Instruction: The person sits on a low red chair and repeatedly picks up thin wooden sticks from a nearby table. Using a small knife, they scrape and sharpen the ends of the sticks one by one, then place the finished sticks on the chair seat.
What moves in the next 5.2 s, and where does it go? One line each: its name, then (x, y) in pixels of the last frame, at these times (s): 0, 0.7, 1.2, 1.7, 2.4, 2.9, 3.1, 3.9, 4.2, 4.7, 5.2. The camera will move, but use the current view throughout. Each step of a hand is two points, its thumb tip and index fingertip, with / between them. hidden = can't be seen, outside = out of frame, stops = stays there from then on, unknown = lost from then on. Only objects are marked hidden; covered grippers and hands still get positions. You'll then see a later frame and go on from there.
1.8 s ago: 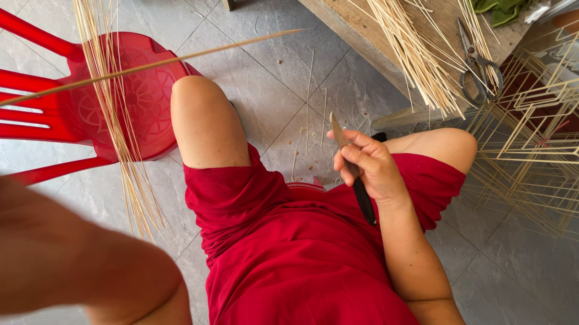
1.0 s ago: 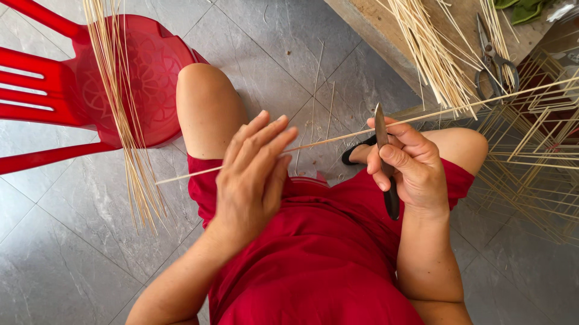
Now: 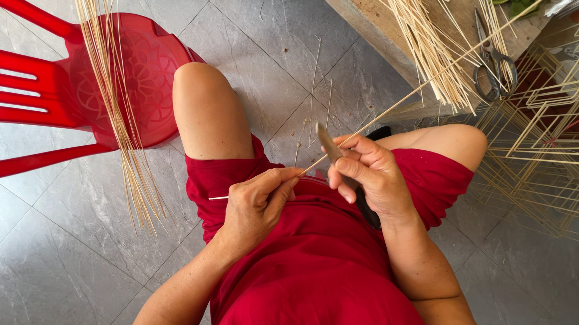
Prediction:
small knife with black handle: (347, 176) (376, 159) (406, 143) (336, 177) (331, 176) (365, 158) (375, 153) (328, 181) (337, 175) (355, 162) (387, 138)
thin wooden stick: (380, 117) (364, 137) (334, 153) (318, 160) (305, 167) (281, 185) (275, 188) (289, 182) (280, 188) (272, 197) (254, 200)
left hand: (292, 180)/(298, 171) (276, 194)/(284, 183) (259, 201)/(264, 185) (307, 170)/(315, 159) (300, 173)/(305, 160) (290, 185)/(296, 169) (285, 188)/(291, 172) (295, 175)/(304, 172) (289, 179)/(298, 175) (280, 188)/(289, 183) (263, 191)/(272, 186)
right hand: (343, 159)/(334, 146) (374, 140)/(362, 131) (409, 120)/(398, 109) (331, 164)/(322, 151) (323, 164)/(314, 155) (359, 139)/(349, 138) (375, 131)/(364, 129) (319, 171)/(306, 157) (330, 158)/(318, 149) (350, 139)/(337, 135) (386, 111)/(373, 102)

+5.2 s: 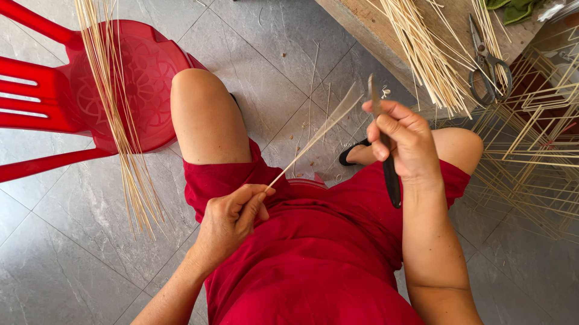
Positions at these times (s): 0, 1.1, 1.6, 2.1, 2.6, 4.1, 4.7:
small knife with black handle: (384, 141) (346, 165) (387, 137) (364, 150) (348, 161) (362, 152) (353, 154)
thin wooden stick: (253, 203) (308, 159) (287, 173) (356, 115) (332, 133) (137, 124) (154, 110)
left hand: (262, 194)/(270, 189) (281, 182)/(290, 181) (264, 189)/(272, 188) (282, 172)/(291, 167) (280, 178)/(290, 177) (142, 133)/(141, 132) (159, 135)/(158, 133)
right hand: (382, 115)/(369, 106) (337, 146)/(326, 138) (389, 112)/(376, 99) (356, 131)/(342, 116) (337, 144)/(323, 138) (354, 124)/(344, 116) (343, 127)/(335, 121)

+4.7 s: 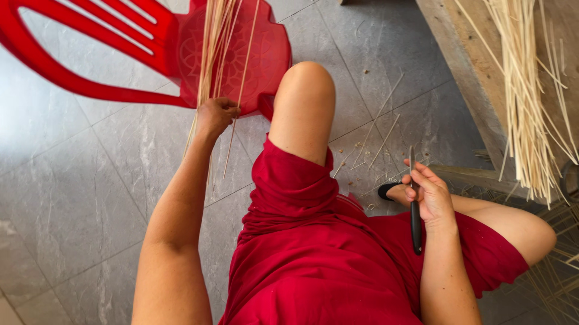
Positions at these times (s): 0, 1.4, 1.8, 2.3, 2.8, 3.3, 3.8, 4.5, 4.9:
small knife with black handle: (413, 199) (510, 198) outside (567, 129) (566, 123) outside (555, 115) outside outside
thin wooden stick: (242, 86) (566, 113) outside outside (524, 51) hidden hidden hidden hidden
left hand: (238, 110)/(236, 108) (461, 129)/(468, 117) (444, 87)/(445, 85) (455, 90)/(456, 89) (453, 91)/(455, 91) (452, 94)/(454, 92) (454, 93)/(454, 92) (450, 92)/(450, 93) (450, 92)/(449, 92)
right hand: (414, 170)/(407, 161) (511, 164)/(504, 164) outside (552, 138)/(556, 140) (549, 125)/(551, 129) (563, 123)/(563, 124) (536, 122)/(542, 123) outside outside

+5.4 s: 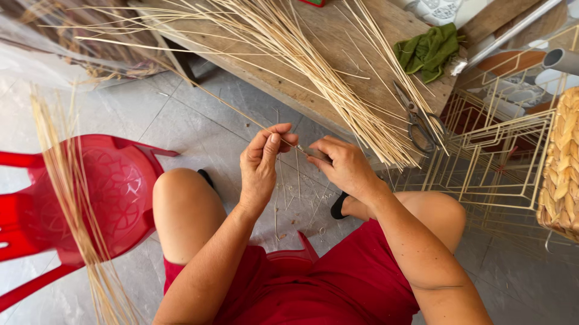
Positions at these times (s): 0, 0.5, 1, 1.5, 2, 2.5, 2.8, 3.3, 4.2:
small knife with black handle: (321, 157) (348, 186) (317, 214) (304, 221) (327, 215) (302, 220) (324, 211) (314, 220) (337, 197)
thin wooden stick: (213, 95) (268, 179) (295, 197) (300, 201) (309, 201) (296, 206) (298, 204) (272, 248) (250, 272)
left hand: (278, 135)/(289, 122) (262, 191)/(274, 185) (280, 228)/(290, 218) (283, 235)/(288, 226) (277, 255)/(284, 247) (281, 241)/(286, 235) (273, 251)/(278, 245) (274, 249)/(280, 239) (257, 266)/(259, 259)
right hand: (312, 157)/(314, 149) (326, 150)/(305, 139) (300, 211)/(289, 195) (300, 223)/(290, 209) (313, 207)/(306, 200) (299, 221)/(292, 210) (309, 201)/(303, 194) (301, 210)/(293, 202) (322, 179)/(315, 175)

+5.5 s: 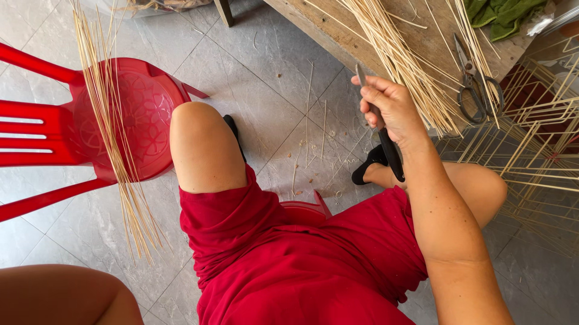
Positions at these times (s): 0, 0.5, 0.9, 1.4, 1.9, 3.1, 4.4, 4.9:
small knife with black handle: (379, 122) (360, 146) (365, 140) (354, 152) (356, 150) (371, 138) (369, 139) (347, 147)
thin wooden stick: hidden (305, 77) (377, 93) (358, 101) (336, 125) (331, 135) (317, 148) (299, 166)
right hand: (364, 90)/(355, 82) (346, 135)/(335, 105) (350, 126)/(338, 102) (338, 142)/(325, 122) (340, 137)/(330, 127) (353, 119)/(347, 112) (353, 118)/(347, 111) (330, 137)/(324, 134)

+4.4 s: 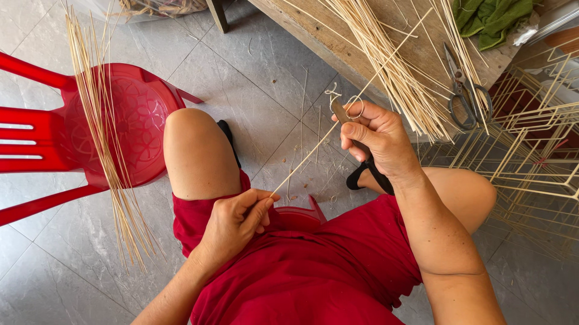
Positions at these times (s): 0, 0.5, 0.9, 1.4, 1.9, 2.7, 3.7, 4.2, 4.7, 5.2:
small knife with black handle: (361, 146) (340, 154) (354, 149) (368, 149) (391, 137) (398, 150) (344, 162) (385, 133) (329, 177) (355, 150)
thin wooden stick: (309, 155) (292, 173) (278, 193) (263, 212) (234, 229) (263, 197) (286, 186) (271, 202) (283, 191) (281, 204)
left hand: (271, 200)/(278, 195) (291, 181)/(298, 178) (278, 199)/(283, 193) (266, 214)/(271, 207) (238, 226)/(246, 220) (262, 199)/(276, 196) (284, 192)/(289, 188) (270, 205)/(277, 203) (278, 194)/(294, 200) (277, 203)/(292, 212)
right hand: (345, 126)/(339, 119) (322, 144)/(316, 141) (336, 132)/(329, 128) (351, 121)/(345, 115) (372, 109)/(366, 106) (364, 138)/(355, 118) (326, 148)/(316, 143) (378, 102)/(369, 97) (315, 174)/(297, 156) (339, 132)/(330, 128)

